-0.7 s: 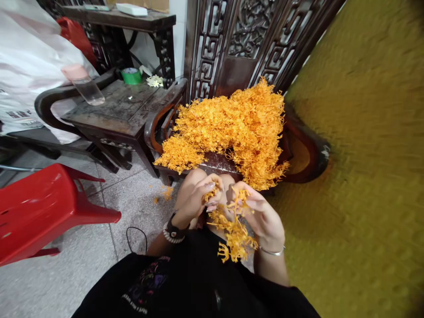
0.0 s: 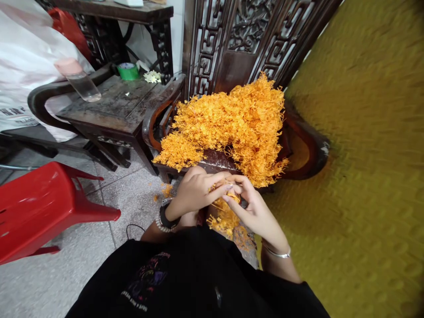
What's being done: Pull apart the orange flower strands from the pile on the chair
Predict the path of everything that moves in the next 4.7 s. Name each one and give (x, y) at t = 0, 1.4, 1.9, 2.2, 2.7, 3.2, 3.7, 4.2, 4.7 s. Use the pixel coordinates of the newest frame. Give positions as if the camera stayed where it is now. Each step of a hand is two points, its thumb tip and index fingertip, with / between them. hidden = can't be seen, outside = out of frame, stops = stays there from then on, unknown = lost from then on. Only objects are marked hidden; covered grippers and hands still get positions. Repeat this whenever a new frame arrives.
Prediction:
orange flower strand: (225, 214) (228, 218) (254, 191) (237, 203) (220, 196) (214, 218) (228, 221) (224, 236) (227, 226)
small bunch of orange florets: hidden (197, 193) (203, 190) (207, 196) hidden hidden hidden hidden hidden
left hand: (230, 189)/(223, 189) (202, 181)/(192, 193) (207, 175)/(209, 187) (217, 185)/(218, 188) (225, 187)/(225, 196) (219, 191)/(211, 202) (220, 195)/(211, 211) unknown
right hand: (225, 198)/(225, 182) (271, 193)/(247, 179) (277, 182)/(283, 171) (249, 189)/(255, 173) (223, 196)/(221, 186) (222, 194)/(221, 202) (224, 193)/(231, 207) (238, 198)/(239, 212) (247, 194)/(236, 205)

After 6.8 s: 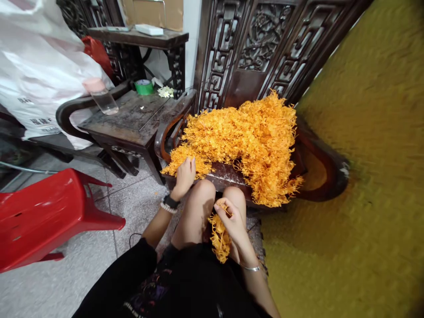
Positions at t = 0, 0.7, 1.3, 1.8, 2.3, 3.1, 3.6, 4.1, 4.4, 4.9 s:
orange flower strand: (221, 234) (226, 237) (231, 221) (231, 227) (212, 231) (234, 258) (227, 250) (224, 243) (226, 252) (238, 268)
small bunch of orange florets: hidden hidden hidden hidden hidden (219, 210) (218, 211) (220, 218) (216, 218) (210, 217)
left hand: (194, 160)/(196, 164) (191, 157)/(194, 152) (225, 196)/(232, 197) (218, 200)/(219, 206) (221, 205)/(224, 206) (225, 209)/(223, 210) (221, 207)/(220, 208) (238, 220)/(230, 223) (240, 230)/(228, 230) (238, 228)/(228, 237)
right hand: (214, 204)/(216, 209) (233, 201)/(229, 203) (252, 201)/(251, 191) (267, 202)/(264, 200) (210, 220)/(210, 223) (245, 229)/(244, 243) (242, 226)/(237, 240) (225, 227)/(234, 239) (228, 233)/(238, 244) (247, 240)/(252, 256)

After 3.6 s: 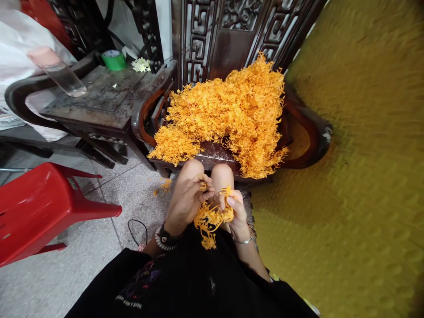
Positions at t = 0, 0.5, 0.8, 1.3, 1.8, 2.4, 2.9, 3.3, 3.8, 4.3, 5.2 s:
orange flower strand: (212, 219) (210, 213) (212, 221) (221, 232) (214, 217) (205, 193) (196, 186) (198, 191) (195, 203) (205, 223) (209, 205)
small bunch of orange florets: (203, 185) (205, 192) (201, 191) (194, 191) (187, 191) hidden hidden hidden hidden hidden (179, 187)
left hand: (206, 181)/(205, 182) (222, 191)/(215, 195) (224, 200)/(213, 202) (220, 197)/(213, 207) (190, 179)/(184, 190) (184, 178)/(186, 173) (207, 195)/(209, 186) (206, 190)/(203, 185) (197, 182)/(193, 192) (203, 188)/(194, 197) (181, 175)/(180, 195)
right hand: (226, 196)/(222, 210) (210, 199)/(220, 209) (214, 204)/(224, 213) (228, 207)/(235, 221) (245, 194)/(228, 210) (218, 191)/(208, 181) (206, 192)/(200, 176) (206, 191)/(201, 187) (196, 192)/(197, 196) (201, 200)/(209, 212) (219, 178)/(211, 184)

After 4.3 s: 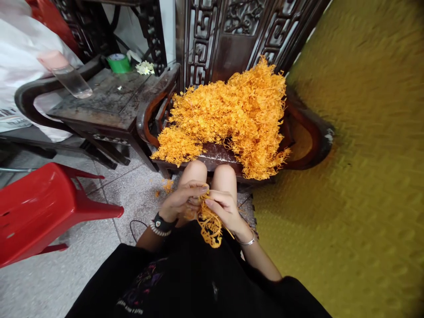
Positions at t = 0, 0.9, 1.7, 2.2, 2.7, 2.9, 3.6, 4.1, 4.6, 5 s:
orange flower strand: (210, 223) (214, 205) (206, 205) (221, 202) (217, 210) (217, 210) (217, 208) (226, 207) (230, 205) (222, 208)
small bunch of orange florets: hidden (184, 187) hidden hidden hidden hidden (192, 185) (185, 186) (193, 189) hidden
left hand: (208, 188)/(198, 197) (186, 175)/(185, 194) unknown
right hand: (206, 200)/(214, 212) (224, 178)/(215, 184) (221, 179)/(224, 190) (232, 179)/(228, 190) (221, 181)/(219, 191) (229, 178)/(228, 195) (218, 189)/(220, 203) (240, 177)/(234, 191) (233, 176)/(226, 187) (219, 178)/(224, 196)

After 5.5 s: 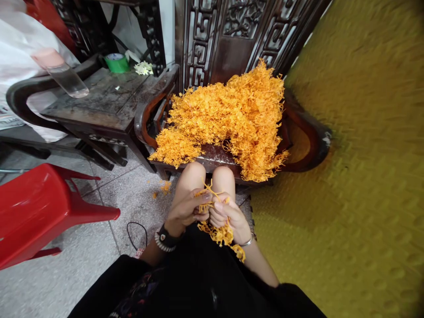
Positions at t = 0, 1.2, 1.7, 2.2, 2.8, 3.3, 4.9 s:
orange flower strand: (219, 226) (212, 202) (203, 192) (200, 204) (211, 209) (209, 227) (208, 211)
small bunch of orange florets: hidden (187, 194) hidden hidden hidden hidden (193, 202)
left hand: (211, 195)/(207, 205) (190, 179)/(194, 193) (190, 184)/(191, 187) (202, 194)/(205, 188) (207, 194)/(204, 206) (199, 199)/(189, 216) (207, 209)/(192, 210)
right hand: (215, 203)/(223, 214) (224, 185)/(214, 185) (216, 185)/(211, 178) (214, 183)/(208, 181) (210, 184)/(210, 195) (206, 194)/(208, 208) (217, 182)/(213, 192)

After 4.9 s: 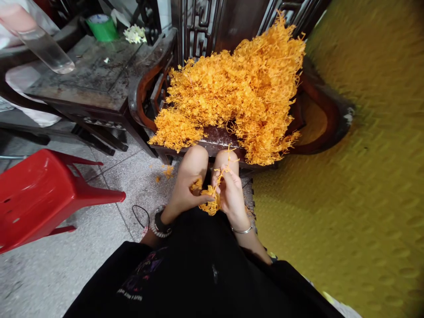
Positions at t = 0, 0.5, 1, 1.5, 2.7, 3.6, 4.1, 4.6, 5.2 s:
orange flower strand: (212, 194) (217, 196) (219, 219) (221, 223) (224, 194) (226, 184) (231, 174) (231, 182) (216, 187)
small bunch of orange florets: (196, 185) hidden hidden hidden (169, 123) hidden hidden hidden hidden
left hand: (211, 193)/(196, 194) (207, 180)/(205, 191) unknown
right hand: (222, 165)/(218, 176) (212, 179)/(208, 175) (218, 181)/(217, 187) (224, 182)/(220, 189) (238, 172)/(237, 185) (259, 167)/(245, 164) (243, 169)/(252, 149) (248, 165)/(247, 155) (214, 178)/(211, 190)

